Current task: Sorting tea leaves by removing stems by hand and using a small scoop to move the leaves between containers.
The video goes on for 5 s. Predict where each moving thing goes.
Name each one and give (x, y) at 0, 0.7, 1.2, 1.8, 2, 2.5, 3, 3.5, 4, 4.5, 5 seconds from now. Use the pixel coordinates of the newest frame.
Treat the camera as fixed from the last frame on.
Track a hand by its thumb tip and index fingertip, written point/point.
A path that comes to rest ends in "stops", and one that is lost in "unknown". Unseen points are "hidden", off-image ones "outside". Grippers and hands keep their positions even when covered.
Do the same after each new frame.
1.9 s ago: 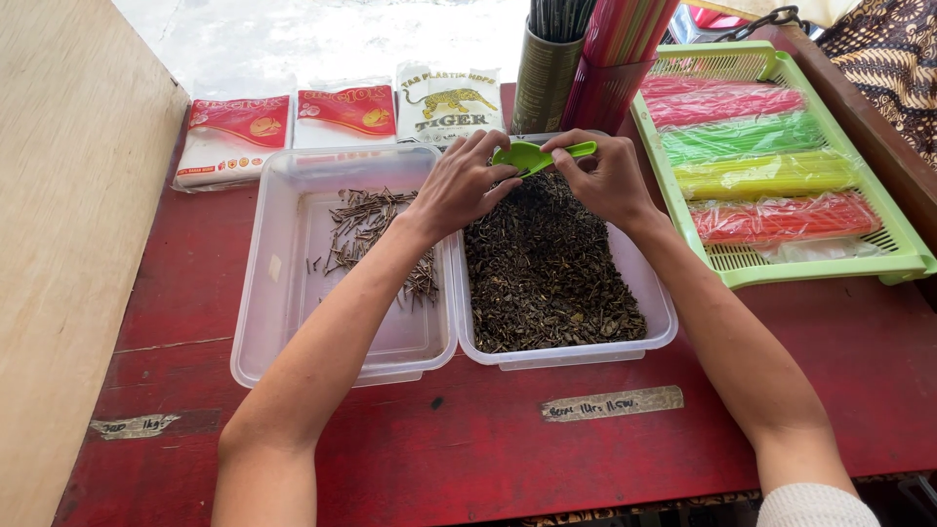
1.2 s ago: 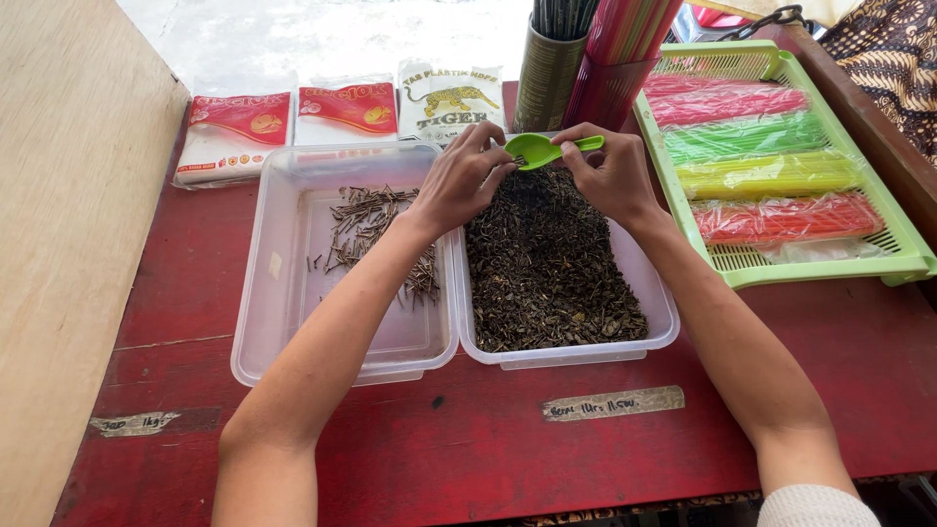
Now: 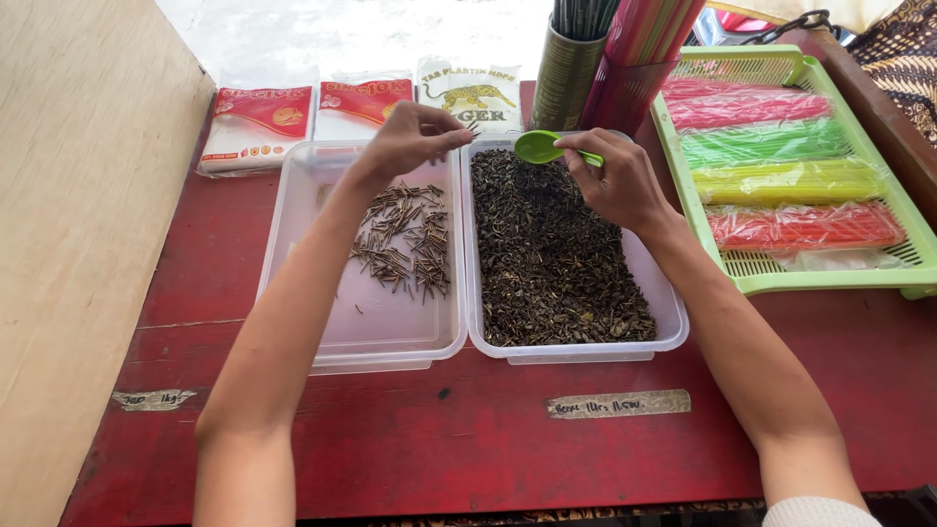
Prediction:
small green plastic scoop: (549, 148) (561, 150) (568, 160) (566, 204) (562, 198) (562, 179) (559, 167) stops
left hand: (469, 138)/(468, 139) (427, 207)/(429, 202) (497, 174)/(495, 178) (518, 199)/(506, 195) (520, 202)/(503, 198) (508, 189)/(513, 185) (512, 186)/(520, 176) (516, 185)/(517, 182) (515, 178)/(517, 179) (524, 184)/(524, 182) (526, 192)/(527, 191)
right hand: (567, 147)/(557, 144) (580, 140)/(569, 142) (589, 134)/(589, 161) (572, 159)/(580, 190) (571, 157)/(578, 188) (576, 149)/(577, 182) (580, 140)/(573, 166) (582, 139)/(571, 163) (581, 140)/(572, 165) stops

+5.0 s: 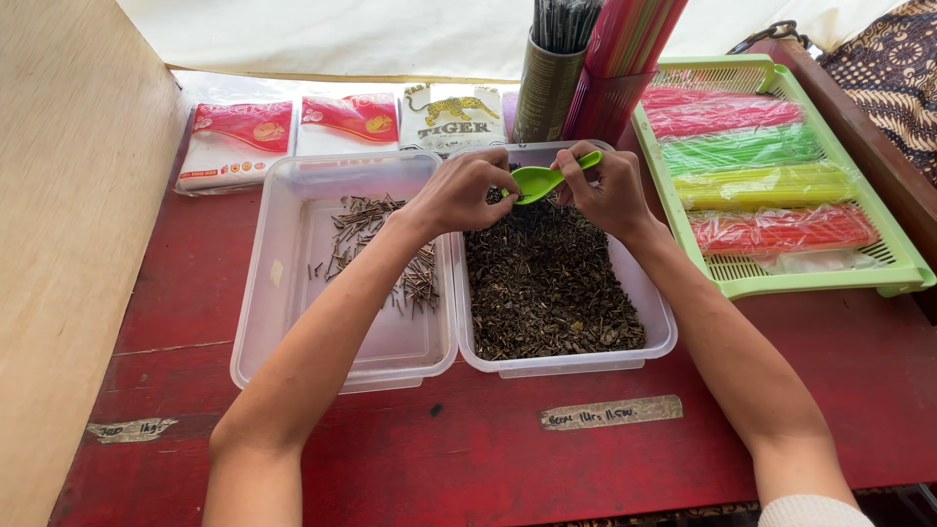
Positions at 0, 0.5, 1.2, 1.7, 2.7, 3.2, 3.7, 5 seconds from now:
small green plastic scoop: (545, 179) (544, 179) (543, 180) (545, 177) (545, 176) (538, 154) (542, 161) (545, 163)
left hand: (511, 201)/(512, 201) (507, 198)/(508, 196) (506, 204)/(521, 198) (508, 192)/(515, 190) (506, 188)/(512, 186) (502, 176)/(512, 170) (492, 174)/(502, 163) (506, 174)/(517, 158)
right hand: (560, 151)/(557, 180) (561, 150)/(556, 178) (559, 152)/(557, 180) (563, 147)/(559, 177) (560, 150)/(560, 181) (548, 154)/(546, 158) (556, 149)/(549, 160) (564, 145)/(554, 161)

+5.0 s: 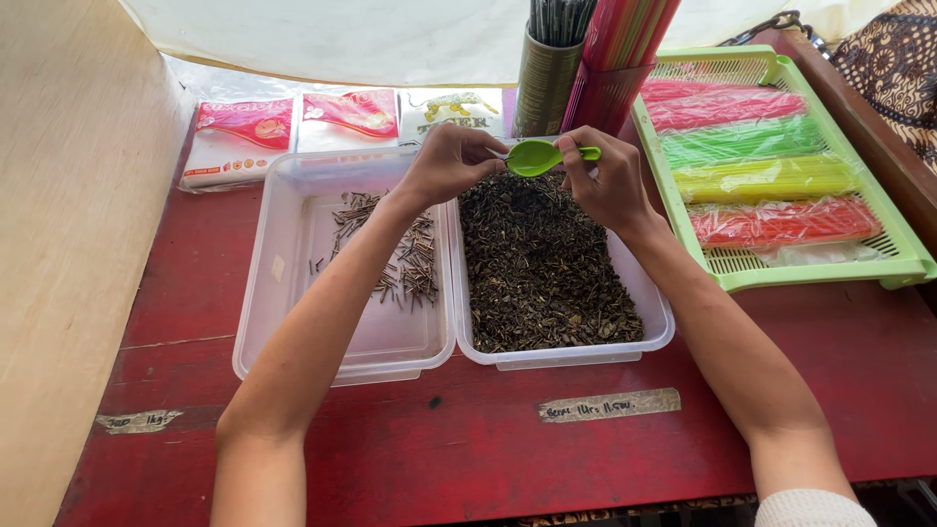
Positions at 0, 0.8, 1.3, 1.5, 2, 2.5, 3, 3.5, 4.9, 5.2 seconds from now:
small green plastic scoop: (543, 157) (560, 173) (561, 180) (563, 179) (562, 167) stops
left hand: (506, 167)/(516, 152) (426, 198)/(429, 193) (517, 202)/(517, 193) (514, 188)/(518, 188) (517, 174)/(519, 169) (518, 177)/(523, 171) (516, 172)/(528, 164) (517, 181)/(525, 180) (523, 174)/(523, 169) (519, 175)/(517, 167)
right hand: (562, 138)/(553, 154) (582, 127)/(578, 160) (574, 133)/(583, 171) (575, 131)/(591, 170) stops

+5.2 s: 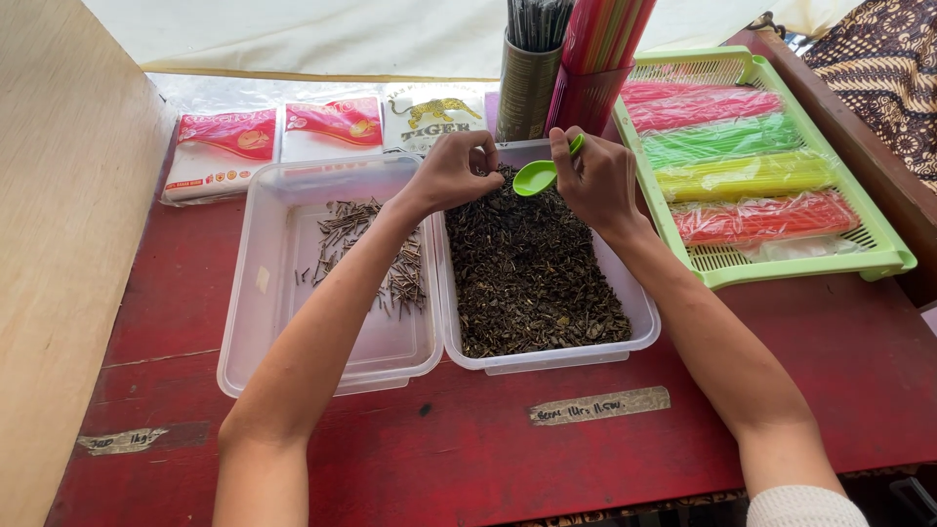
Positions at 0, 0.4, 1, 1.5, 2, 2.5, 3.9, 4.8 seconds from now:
small green plastic scoop: (542, 173) (542, 173) (571, 147) (571, 166) (548, 174) (564, 157) (531, 169) (569, 169)
left hand: (501, 179)/(499, 172) (490, 180)/(507, 167) (513, 170)/(518, 159) (512, 178)/(517, 169) (508, 176)/(512, 166) (508, 170)/(512, 163) (505, 164)/(508, 157) (502, 169)/(501, 159)
right hand: (552, 131)/(570, 168) (552, 131)/(570, 169) (568, 121)/(589, 136) (564, 141)/(579, 151) (535, 151)/(555, 172) (556, 130)/(580, 148) (532, 143)/(545, 163) (567, 135)/(587, 157)

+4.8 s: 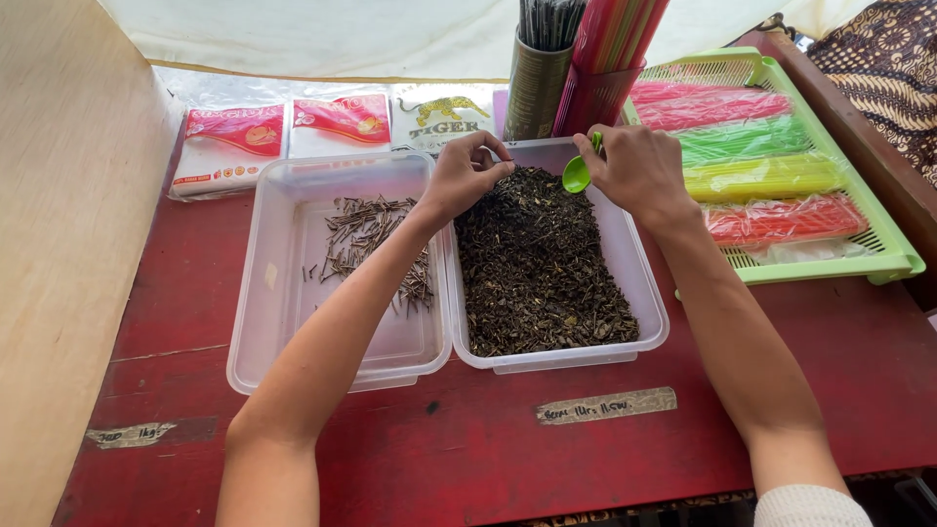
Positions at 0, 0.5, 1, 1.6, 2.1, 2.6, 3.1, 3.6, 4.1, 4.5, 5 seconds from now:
small green plastic scoop: (578, 170) (548, 171) (574, 154) (544, 165) (536, 163) (545, 167) (571, 157) (578, 180) stops
right hand: (577, 136)/(597, 158) (546, 149)/(560, 162) (571, 129)/(590, 143) (551, 145)/(555, 159) (543, 148)/(534, 157) (556, 155)/(548, 160) (578, 122)/(588, 150) (581, 134)/(594, 175) (582, 137)/(589, 176) stops

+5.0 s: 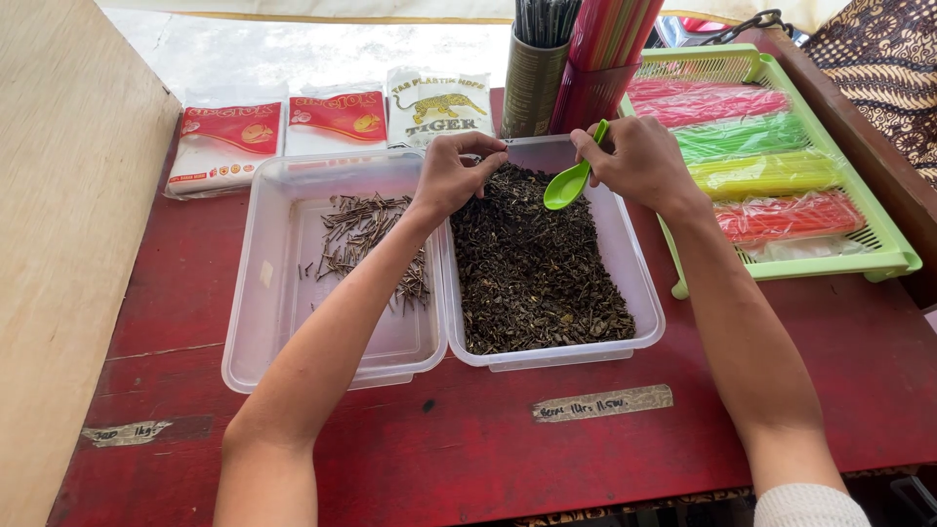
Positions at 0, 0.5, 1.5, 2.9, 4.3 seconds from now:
small green plastic scoop: (571, 180) (575, 178) (573, 179) (570, 180) (564, 155)
left hand: (505, 158)/(507, 146) (506, 160)/(510, 148) (511, 164)/(512, 154) (508, 170)/(512, 162) (519, 180)/(529, 174)
right hand: (573, 136)/(584, 173) (576, 139)/(589, 175) (583, 139)/(579, 166) (576, 147)/(578, 173) (578, 117)/(571, 140)

